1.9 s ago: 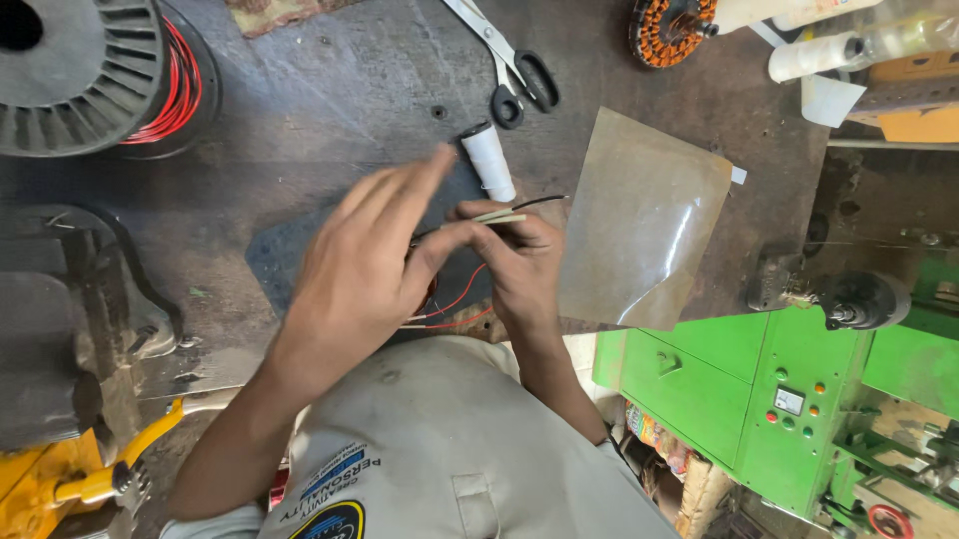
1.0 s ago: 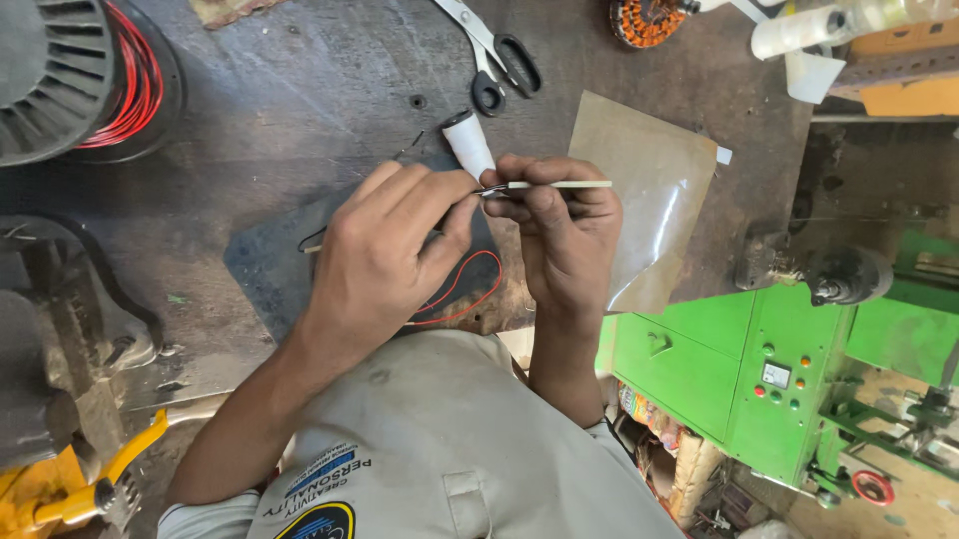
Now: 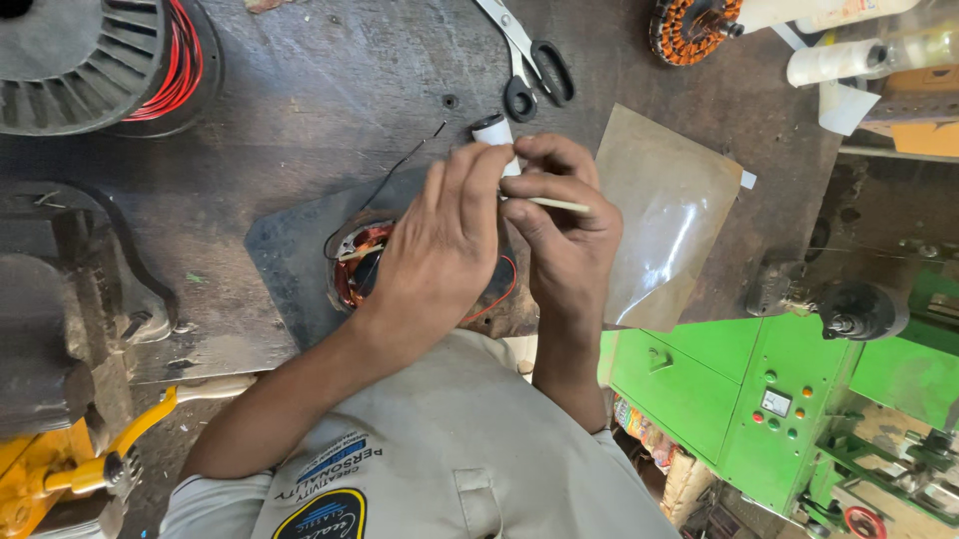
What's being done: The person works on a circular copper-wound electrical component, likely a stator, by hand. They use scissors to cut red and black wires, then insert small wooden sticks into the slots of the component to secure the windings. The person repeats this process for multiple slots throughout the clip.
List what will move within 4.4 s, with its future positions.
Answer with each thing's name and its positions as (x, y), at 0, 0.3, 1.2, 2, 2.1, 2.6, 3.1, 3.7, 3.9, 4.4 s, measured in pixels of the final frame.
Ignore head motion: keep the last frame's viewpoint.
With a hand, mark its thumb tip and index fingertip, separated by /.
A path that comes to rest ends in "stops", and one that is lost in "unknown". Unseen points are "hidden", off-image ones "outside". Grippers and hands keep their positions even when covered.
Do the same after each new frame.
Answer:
black-handled scissors: (521, 48) (521, 48) (521, 48) (521, 48) (521, 48) (521, 48) (528, 33) (576, 156) (505, 226) (495, 209)
black lead wire: (501, 192) (470, 183) (440, 162) (417, 175) (413, 167) (423, 165) (387, 176) (388, 154) (400, 163) (395, 178)
cream insulating sleeve: (551, 202) (558, 183) hidden hidden hidden hidden hidden hidden hidden hidden
left hand: (494, 207)/(506, 136) (454, 196)/(448, 156) (467, 175)/(466, 151) (428, 180)/(417, 172) (425, 175)/(415, 168) (430, 180)/(417, 156) (421, 178)/(408, 155) (419, 168)/(402, 148) (428, 176)/(412, 151) (428, 198)/(414, 157)
right hand: (505, 204)/(509, 190) (513, 186)/(513, 169) (407, 214)/(403, 183) (501, 157)/(508, 139) (497, 164)/(502, 134) (472, 167)/(470, 147) (539, 99)/(552, 57) (520, 197)/(557, 157) (474, 282)/(507, 213) (467, 249)/(504, 204)

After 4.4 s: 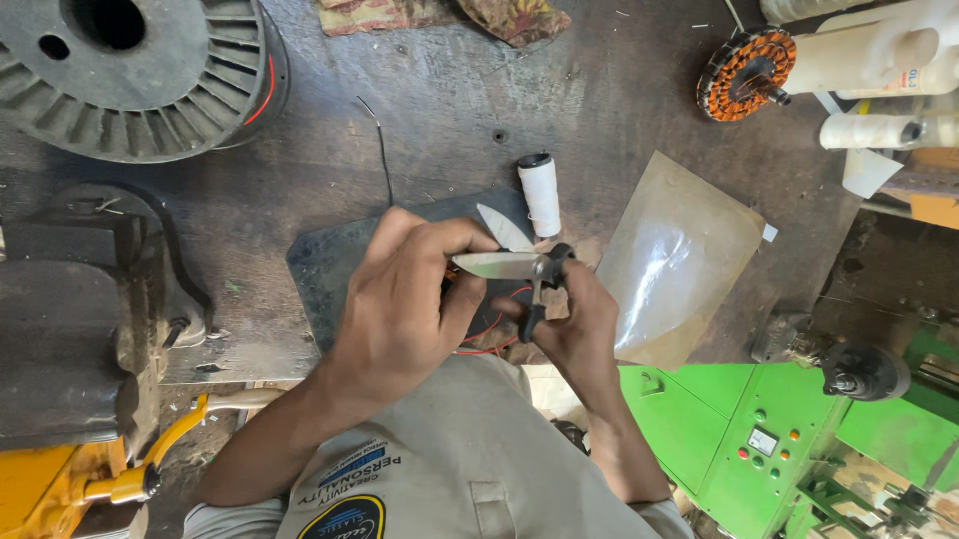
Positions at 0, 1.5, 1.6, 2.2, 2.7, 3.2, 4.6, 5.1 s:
black-handled scissors: (532, 268) (603, 100) (601, 85) (562, 127) (562, 127) hidden hidden hidden
black lead wire: (456, 258) (443, 236) (449, 240) (430, 314) (192, 426) (193, 382) (269, 331) (262, 333)
cream insulating sleeve: hidden hidden hidden hidden (126, 479) (256, 425) (321, 372) (319, 383)
left hand: (482, 274)/(478, 244) (470, 242)/(458, 224) (474, 249)/(463, 230) (444, 316)/(433, 297) (274, 458)/(257, 450) (401, 406)/(394, 399) (435, 377)/(451, 359) (441, 385)/(445, 363)
right hand: (501, 303)/(542, 265) (592, 175)/(623, 132) (596, 151)/(619, 111) (546, 252)/(557, 253) (538, 295)/(529, 282) (438, 324)/(423, 308) (461, 388)/(480, 363) (459, 395)/(457, 381)

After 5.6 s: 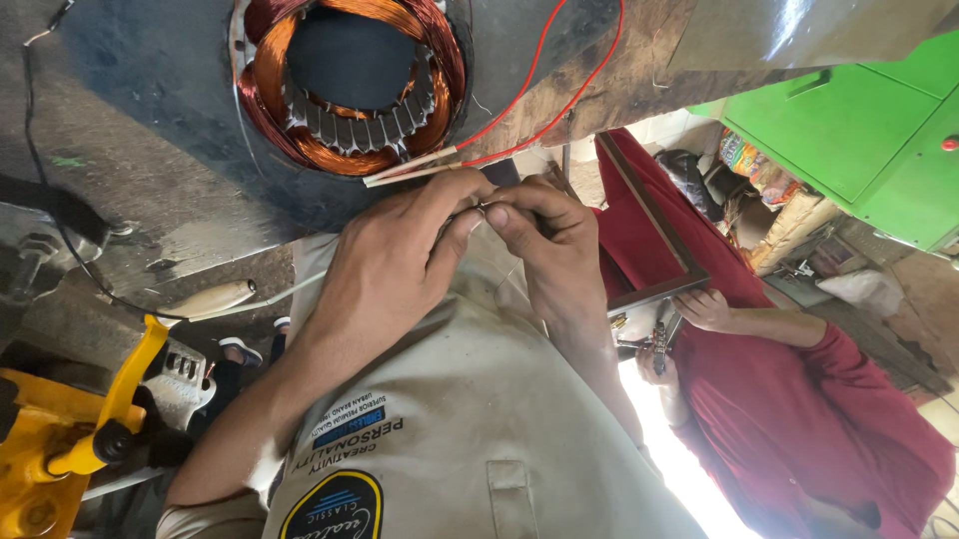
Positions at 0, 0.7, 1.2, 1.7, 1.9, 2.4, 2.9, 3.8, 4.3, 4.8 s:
black lead wire: (99, 284) (86, 290) (58, 290) (43, 300) (42, 315) (47, 314) (46, 308) (37, 314) (51, 312) (46, 331)
cream insulating sleeve: (270, 299) (264, 294) (242, 305) (241, 314) (241, 322) (245, 322) (240, 318) (237, 314) (234, 320) (245, 323)
left hand: (473, 220)/(477, 178) (472, 205)/(464, 188) (455, 203)/(449, 175) (448, 208)/(438, 185) (451, 210)/(438, 184) (446, 213)/(436, 187) (445, 210)/(437, 184) (449, 212)/(438, 187) (451, 211)/(438, 183) (455, 216)/(444, 190)
right hand: (497, 218)/(494, 205) (490, 239)/(500, 224) (481, 242)/(489, 225) (485, 243)/(490, 227) (473, 250)/(479, 228) (479, 248)/(482, 228) (472, 228)/(475, 208) (465, 246)/(471, 224) (485, 245)/(486, 225) (466, 222)/(466, 193)

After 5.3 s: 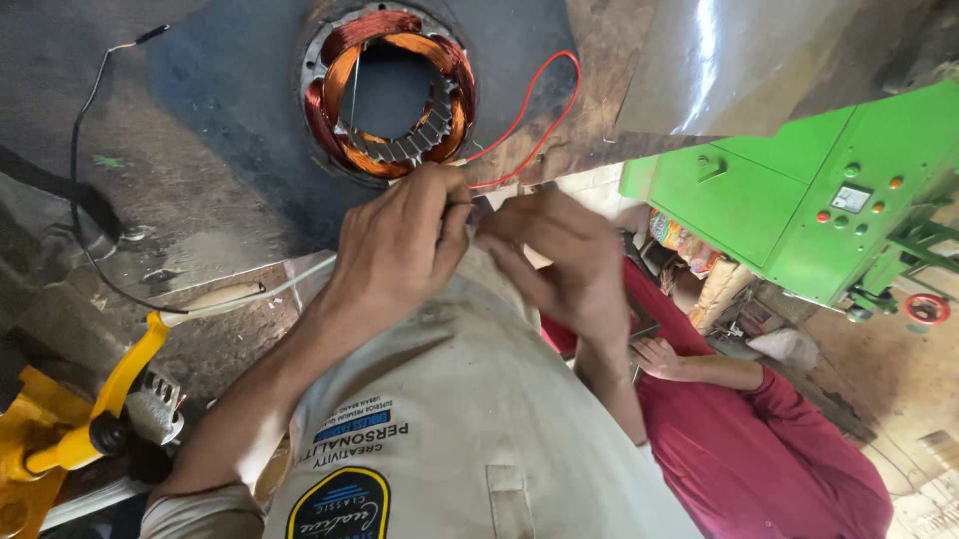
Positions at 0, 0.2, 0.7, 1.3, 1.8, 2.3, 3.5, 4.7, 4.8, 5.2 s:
black lead wire: (105, 280) (111, 280) (106, 274) (109, 275) (112, 278) (116, 276) (125, 274) stops
left hand: (461, 209)/(454, 185) (464, 212)/(458, 185) (464, 207)/(456, 182) (460, 209)/(455, 179) (461, 203)/(454, 180) (455, 206)/(455, 183) (462, 210)/(468, 186) (475, 210)/(476, 186) stops
right hand: (471, 219)/(475, 196) (485, 205)/(485, 188) (484, 217)/(489, 195) (469, 217)/(472, 197) (487, 217)/(484, 191) (497, 205)/(486, 189) (516, 217)/(511, 215) (554, 200)/(556, 195) (513, 214)/(527, 214) (513, 210)/(508, 208)

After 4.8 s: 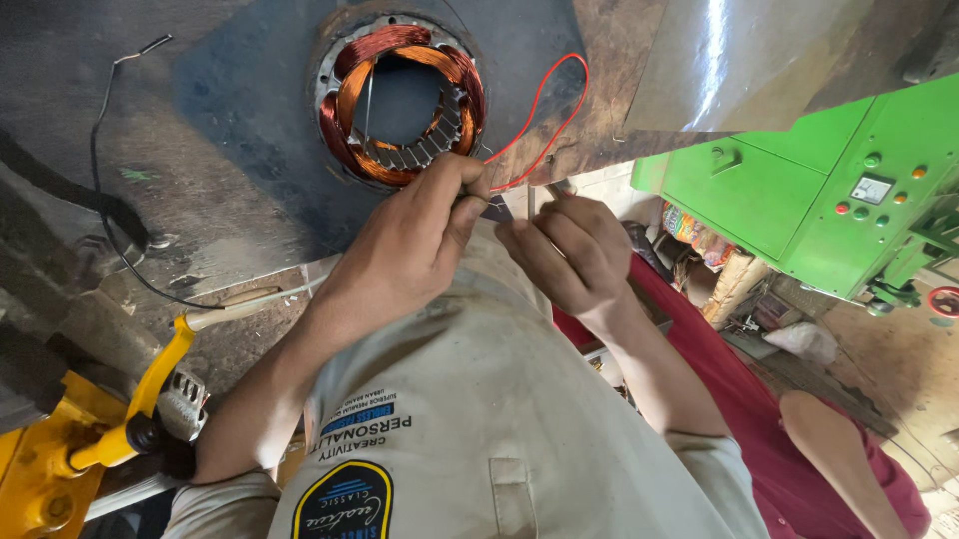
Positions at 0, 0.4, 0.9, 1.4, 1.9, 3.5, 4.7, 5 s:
black-handled scissors: hidden hidden hidden hidden hidden (706, 103) (642, 16) (675, 11)
black lead wire: (135, 273) (129, 274) (139, 271) (144, 263) (145, 265) (181, 138) (193, 219) (233, 250)
cream insulating sleeve: hidden hidden hidden hidden hidden hidden (405, 201) (368, 234)
cream insulating sleeve: (288, 293) (288, 286) (296, 285) (298, 282) (298, 283) (322, 191) (304, 228) (308, 250)
left hand: (477, 206)/(477, 184) (475, 206)/(477, 183) (479, 208)/(484, 186) (480, 209)/(485, 184) (481, 208)/(485, 185) (497, 166)/(490, 145) (460, 241)/(439, 159) (402, 274)/(389, 234)
right hand: (513, 210)/(526, 210) (514, 205)/(509, 203) (515, 209)/(513, 211) (511, 217)/(529, 194) (553, 214)/(565, 219) (613, 178)/(660, 106) (636, 45)/outside outside

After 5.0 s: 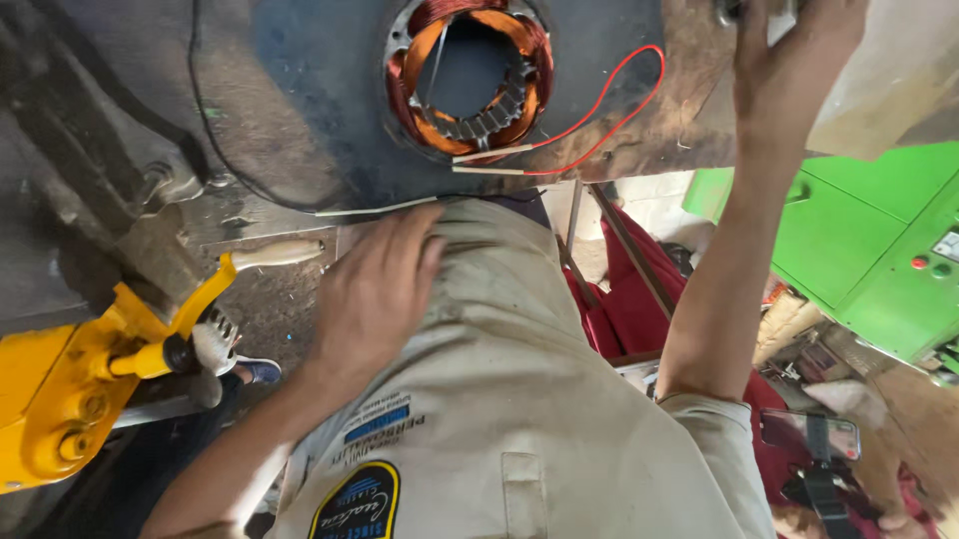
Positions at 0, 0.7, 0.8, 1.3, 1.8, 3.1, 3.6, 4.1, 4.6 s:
black-handled scissors: (754, 10) hidden hidden hidden hidden hidden hidden hidden outside
black lead wire: (277, 201) (386, 234) (376, 243) (543, 286) (584, 272) (580, 234) (579, 235) (573, 258) (510, 272)
cream insulating sleeve: (408, 204) (546, 226) (559, 217) (567, 232) (592, 236) (579, 216) (569, 213) (564, 211) (562, 175)
cream insulating sleeve: (348, 211) hidden hidden hidden (556, 259) (570, 218) (555, 227) (539, 249) (465, 250)
left hand: (436, 248)/(428, 205) (545, 235)/(540, 213) (556, 234)/(551, 204) (566, 204)/(582, 157) (548, 199)/(579, 177) (530, 213)/(556, 184) (533, 216)/(561, 188) (538, 209)/(573, 180) (391, 259)/(384, 241)
right hand: outside (469, 262)/(461, 244) (468, 268)/(463, 245) (570, 239)/(551, 217) (586, 252)/(589, 231) (568, 237)/(588, 213) (564, 232)/(580, 215) (562, 225)/(575, 207) (572, 194)/(572, 187)

